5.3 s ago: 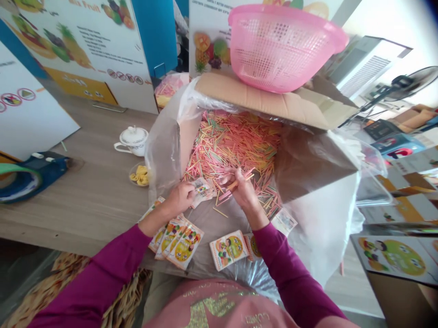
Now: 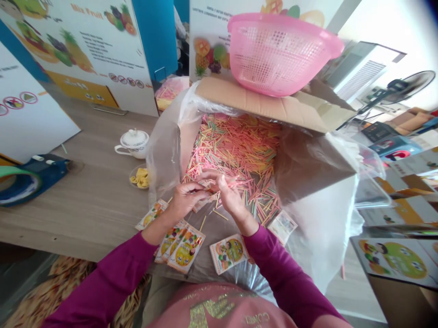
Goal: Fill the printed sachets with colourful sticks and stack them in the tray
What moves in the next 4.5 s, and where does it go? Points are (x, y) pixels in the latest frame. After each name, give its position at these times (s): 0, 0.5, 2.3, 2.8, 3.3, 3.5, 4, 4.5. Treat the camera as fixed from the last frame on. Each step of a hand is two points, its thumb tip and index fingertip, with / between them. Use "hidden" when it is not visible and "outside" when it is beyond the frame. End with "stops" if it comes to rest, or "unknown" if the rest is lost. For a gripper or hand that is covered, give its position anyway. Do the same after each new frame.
printed fruit sachet: (205, 191) (208, 201) (195, 250) stops
bunch of colourful sticks: hidden hidden hidden hidden hidden (241, 172) (232, 181) (224, 189)
left hand: (210, 192)/(207, 194) (221, 208)/(216, 204) (200, 201)/(201, 199) (196, 194)/(199, 197) (195, 195)/(198, 199) (196, 193)/(193, 198) (192, 195)/(190, 201) (218, 195)/(213, 196)
right hand: (219, 173)/(200, 179) (210, 178)/(196, 174) (235, 178)/(232, 173) unknown

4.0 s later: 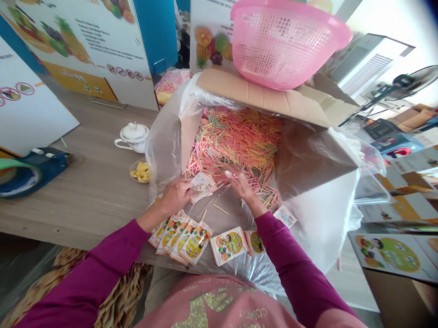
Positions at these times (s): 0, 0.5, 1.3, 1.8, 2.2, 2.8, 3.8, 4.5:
printed fruit sachet: (201, 184) (209, 185) (195, 241) (193, 245) stops
bunch of colourful sticks: (231, 176) (224, 183) hidden hidden hidden hidden hidden hidden
bunch of colourful sticks: hidden hidden hidden hidden (228, 164) (226, 167) (241, 172) (234, 179)
left hand: (192, 189)/(190, 195) (217, 190)/(212, 191) (192, 240)/(199, 235) (199, 195)/(199, 194) (198, 198)/(198, 200) (198, 194)/(198, 196) (196, 189)/(190, 193) (212, 194)/(204, 197)
right hand: (225, 170)/(218, 166) (229, 168)/(203, 180) (238, 183)/(234, 181) (215, 171)/(212, 170) (223, 169)/(220, 163) (227, 169)/(225, 168) (237, 162)/(228, 170) (233, 167)/(211, 173)

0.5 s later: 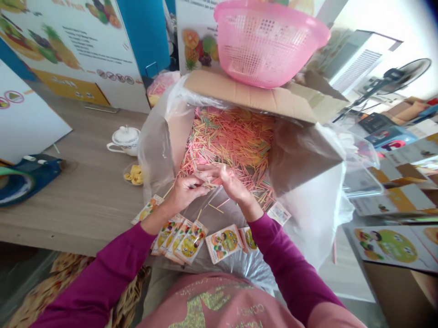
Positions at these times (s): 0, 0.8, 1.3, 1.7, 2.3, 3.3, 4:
printed fruit sachet: (204, 185) (192, 240) (190, 245) stops
bunch of colourful sticks: hidden hidden hidden (223, 163) (222, 167) (235, 171) (226, 177)
left hand: (212, 189)/(207, 190) (188, 239)/(195, 234) (196, 195)/(196, 194) (194, 198)/(195, 200) (194, 194)/(194, 196) (192, 189)/(186, 194) (207, 193)/(199, 196)
right hand: (220, 167)/(196, 179) (233, 181)/(230, 180) (211, 170)/(208, 170) (219, 168)/(215, 162) (223, 168)/(221, 167) (231, 161)/(223, 169) (225, 165)/(204, 173)

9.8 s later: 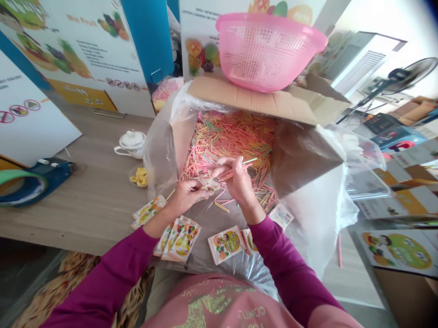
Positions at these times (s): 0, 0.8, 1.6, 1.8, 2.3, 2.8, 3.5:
printed fruit sachet: (207, 184) (202, 188) (208, 187) (207, 185) (206, 185) (213, 189) (188, 240)
bunch of colourful sticks: (237, 168) (218, 179) (237, 170) (231, 174) (219, 179) hidden hidden
left hand: (212, 192)/(205, 194) (211, 194)/(205, 197) (213, 191)/(205, 197) (212, 190)/(206, 196) (217, 190)/(214, 190) (224, 190)/(217, 193) (193, 243)/(193, 248)
right hand: (238, 153)/(217, 163) (209, 173)/(197, 182) (240, 155)/(217, 168) (234, 163)/(211, 173) (207, 179)/(199, 180) (216, 180)/(198, 176) (190, 239)/(187, 247)

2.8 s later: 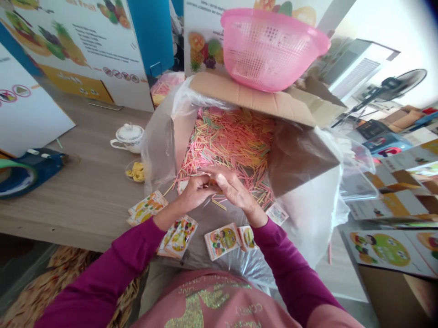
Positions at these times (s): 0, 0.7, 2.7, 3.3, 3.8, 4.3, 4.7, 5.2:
printed fruit sachet: (213, 186) (185, 237) (182, 246) stops
bunch of colourful sticks: hidden hidden hidden hidden hidden (254, 168) (238, 183) (249, 176)
left hand: (222, 188)/(215, 190) (190, 239)/(190, 245) (200, 193)/(198, 196) (201, 192)/(198, 194) (199, 192)/(196, 197) (196, 189)/(192, 197) (197, 190)/(193, 198) (194, 191)/(196, 194)
right hand: (216, 177)/(197, 173) (187, 236)/(183, 244) (227, 184)/(232, 172) (239, 176)/(236, 169) unknown

